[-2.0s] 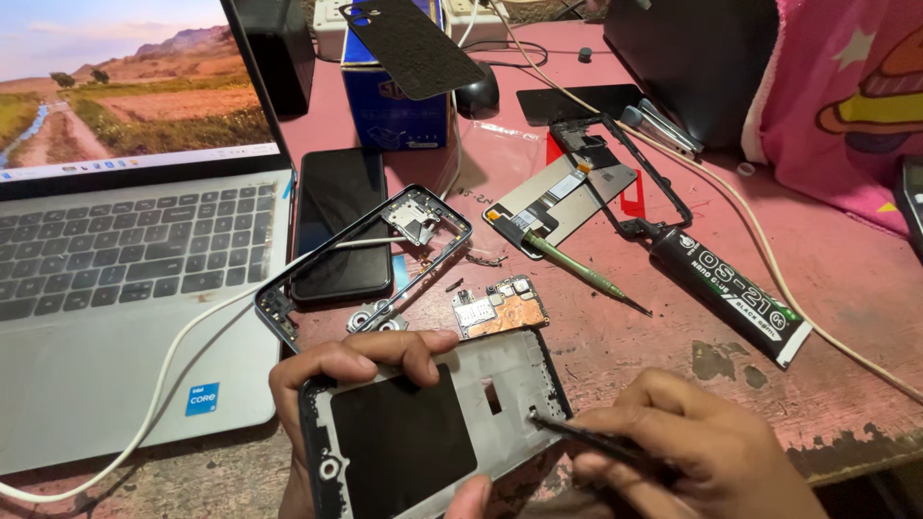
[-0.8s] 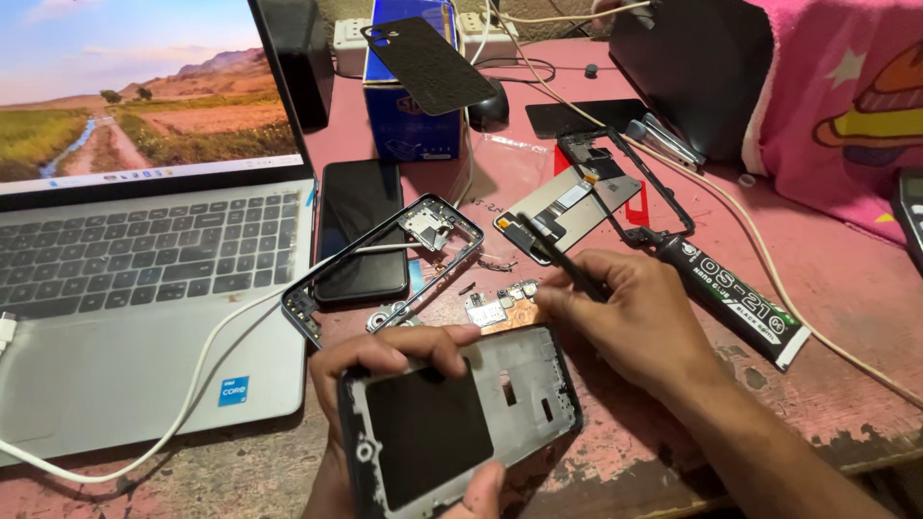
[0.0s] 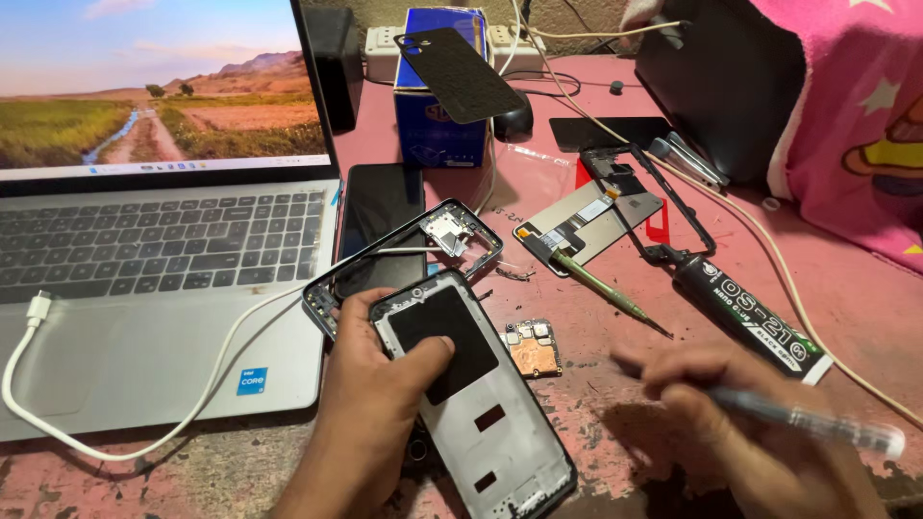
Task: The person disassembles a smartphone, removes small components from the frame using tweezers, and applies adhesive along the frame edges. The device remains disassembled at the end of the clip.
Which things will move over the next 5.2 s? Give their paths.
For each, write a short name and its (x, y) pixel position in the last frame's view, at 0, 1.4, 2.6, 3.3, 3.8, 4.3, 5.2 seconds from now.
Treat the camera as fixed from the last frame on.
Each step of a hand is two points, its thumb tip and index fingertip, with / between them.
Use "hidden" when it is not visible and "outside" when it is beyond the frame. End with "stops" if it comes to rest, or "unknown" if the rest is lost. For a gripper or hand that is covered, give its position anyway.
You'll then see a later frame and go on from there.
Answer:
silver phone midframe with black pad: (472, 396) (489, 424) stops
black tweezers: (761, 408) (546, 300) (509, 262) (521, 262) (516, 259) (518, 277) (598, 355)
left hand: (448, 339)/(409, 295) (457, 348)/(418, 315) (464, 351)/(421, 320) (465, 350)/(421, 318) (463, 351)/(420, 320) (463, 350)/(418, 320) (458, 338)/(417, 312)
right hand: (659, 395)/(640, 376) (487, 324)/(496, 295) (484, 301)/(478, 278) (483, 301)/(479, 279) (470, 298)/(465, 290) (484, 320)/(489, 293) (534, 396)/(544, 370)

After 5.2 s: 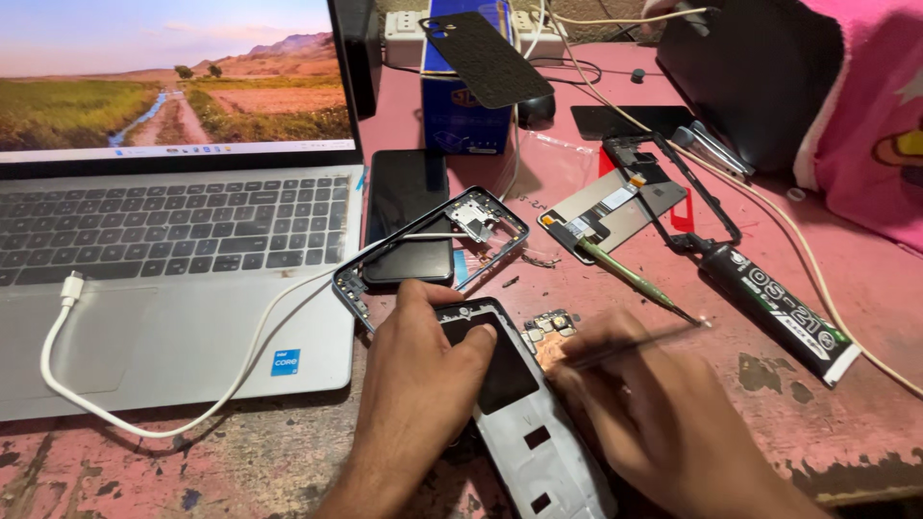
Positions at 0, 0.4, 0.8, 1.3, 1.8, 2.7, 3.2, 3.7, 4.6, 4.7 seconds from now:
black tweezers: (632, 343) (624, 316) (691, 363) (717, 395) (704, 428) (755, 422) (742, 416) (699, 404) (720, 400) (675, 376)
left hand: (488, 324)/(444, 298) (476, 309)/(440, 290) (468, 313)/(435, 293) (472, 309)/(439, 294) stops
right hand: (564, 383)/(576, 357) (564, 345)/(574, 322) (602, 393)/(597, 383) (660, 452)/(660, 438) (640, 478)/(647, 447) (666, 473)/(667, 439) (678, 474)/(676, 446) (659, 466)/(661, 445) (638, 448)/(644, 424) (608, 412)/(619, 389)

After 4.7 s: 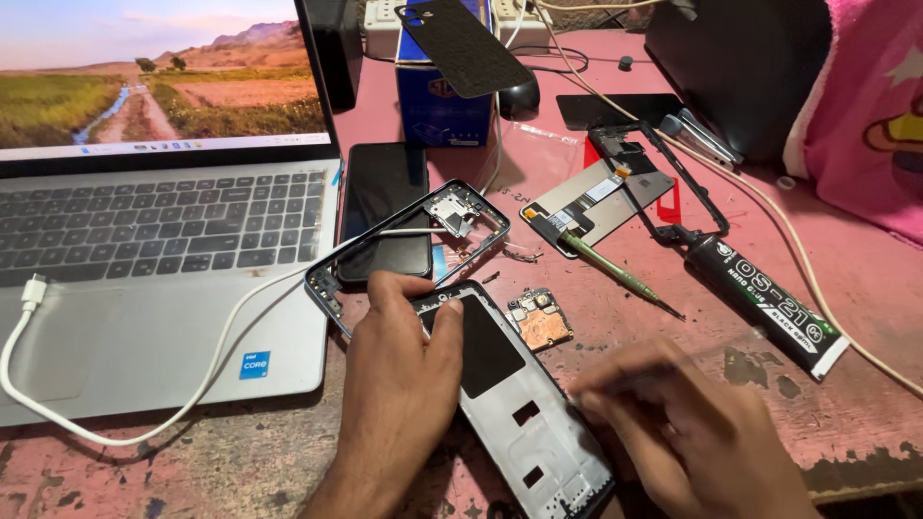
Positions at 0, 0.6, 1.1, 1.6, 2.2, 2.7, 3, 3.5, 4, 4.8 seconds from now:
black tweezers: (656, 369) (499, 250) (501, 246) (609, 155) (508, 246) (532, 277) (512, 275) (620, 223) (577, 246) (560, 269)
left hand: (451, 302)/(420, 285) (451, 300)/(416, 283) (462, 298)/(425, 288) (459, 301)/(430, 287) (467, 301)/(432, 287) (464, 304)/(427, 291) (465, 303)/(431, 290) (465, 306)/(431, 294) (469, 320)/(423, 280) (469, 316)/(434, 294)
right hand: (590, 406)/(601, 382) (489, 267)/(489, 246) (499, 279)/(497, 273) (570, 170)/(570, 209) (507, 297)/(512, 297) (524, 311)/(530, 313) (512, 310)/(518, 299) (588, 203)/(565, 239) (530, 280)/(518, 253) (514, 288)/(515, 275)

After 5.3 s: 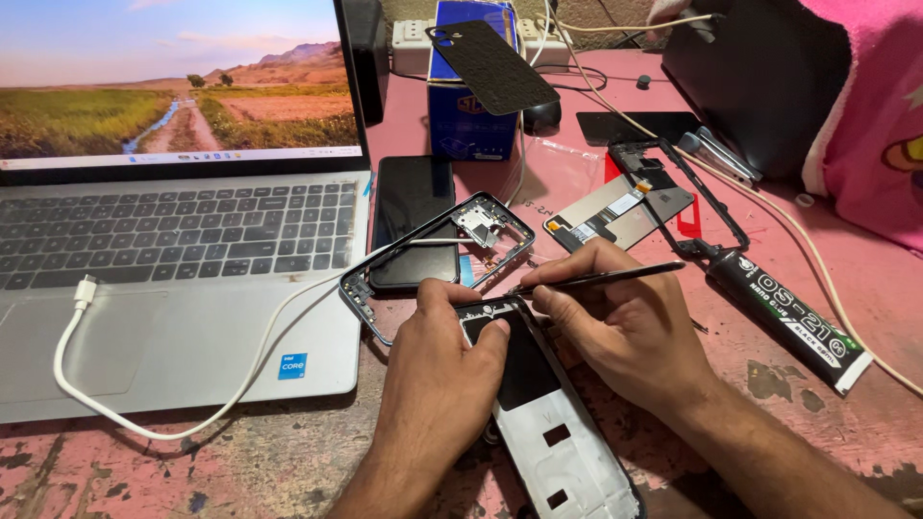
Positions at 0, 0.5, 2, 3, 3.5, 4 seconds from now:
silver phone midframe with black pad: (539, 412) (539, 411) (527, 399) stops
black tweezers: (594, 280) (601, 278) (592, 239) stops
left hand: (497, 326)/(463, 300) (498, 322)/(463, 297) (506, 318)/(490, 307) (503, 319)/(482, 305) stops
right hand: (541, 298)/(540, 282) (541, 297)/(540, 281) (545, 261)/(557, 238) (546, 255)/(555, 240) stops

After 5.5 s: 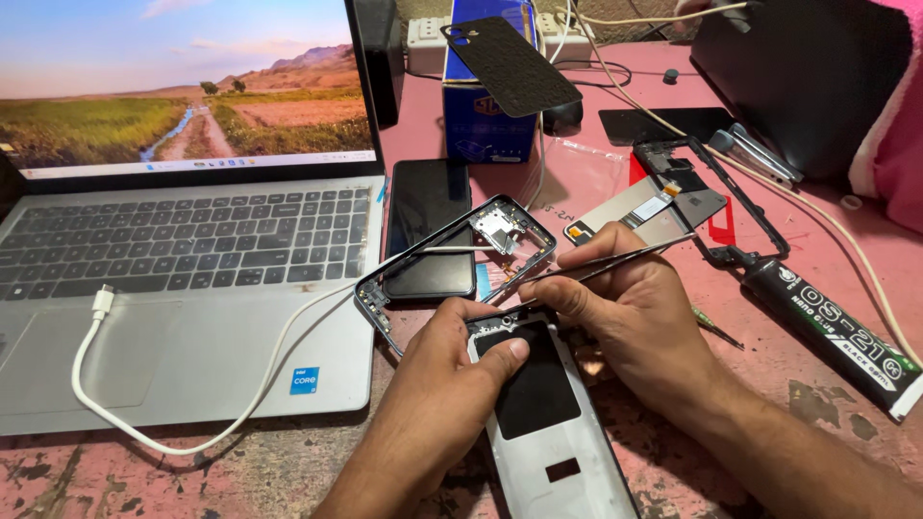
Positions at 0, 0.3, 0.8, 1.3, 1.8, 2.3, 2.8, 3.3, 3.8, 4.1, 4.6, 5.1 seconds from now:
silver phone midframe with black pad: (547, 425) (544, 426) (546, 428) (546, 428) (546, 424) (545, 425) (546, 422) (551, 414) (551, 433) (549, 442) (560, 439) (560, 452)
black tweezers: (603, 265) (594, 264) (607, 271) (608, 273) (615, 275) (617, 270) (647, 226) (610, 246) (545, 262) (624, 423) (688, 371) (556, 293)
left hand: (522, 345)/(496, 332) (520, 343)/(499, 334) (522, 346)/(506, 325) (522, 344)/(505, 327) (524, 340)/(502, 329) (519, 348)/(498, 338) (479, 306)/(479, 322) (489, 306)/(474, 328) (490, 313)/(475, 330) (485, 316)/(472, 335) (480, 309)/(476, 320) (512, 341)/(505, 323)
right hand: (555, 285)/(564, 268) (565, 267)/(564, 263) (555, 284)/(566, 270) (552, 286)/(566, 276) (552, 296)/(573, 279) (555, 287)/(568, 274) (639, 211)/(618, 232) (572, 263)/(566, 295) (533, 324)/(574, 326) (645, 499)/(678, 490) (637, 416)/(631, 399) (560, 363)/(590, 355)

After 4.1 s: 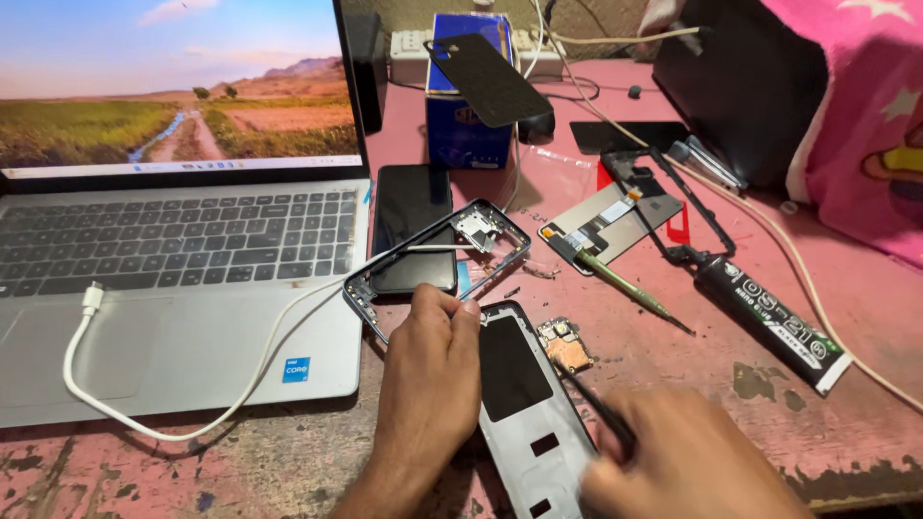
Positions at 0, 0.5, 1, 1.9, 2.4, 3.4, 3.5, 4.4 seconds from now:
silver phone midframe with black pad: (526, 415) (536, 412) (537, 424) (525, 381) (519, 319) (595, 279) (595, 280) (604, 271)
black tweezers: (594, 404) (648, 350) (534, 283) hidden hidden hidden hidden hidden
left hand: (469, 303)/(458, 321) (465, 295)/(461, 308) (494, 325)/(487, 310) (462, 295)/(453, 275) (475, 332)/(435, 266) (576, 400)/(529, 433) (586, 409)/(532, 425) (526, 372)/(517, 363)
right hand: (612, 469)/(641, 462) (604, 390)/(599, 378) (537, 345)/(563, 338) (667, 363)/(651, 326) (597, 418)/(607, 289) (640, 345)/(629, 320) (639, 350)/(613, 315) (638, 332)/(626, 311)

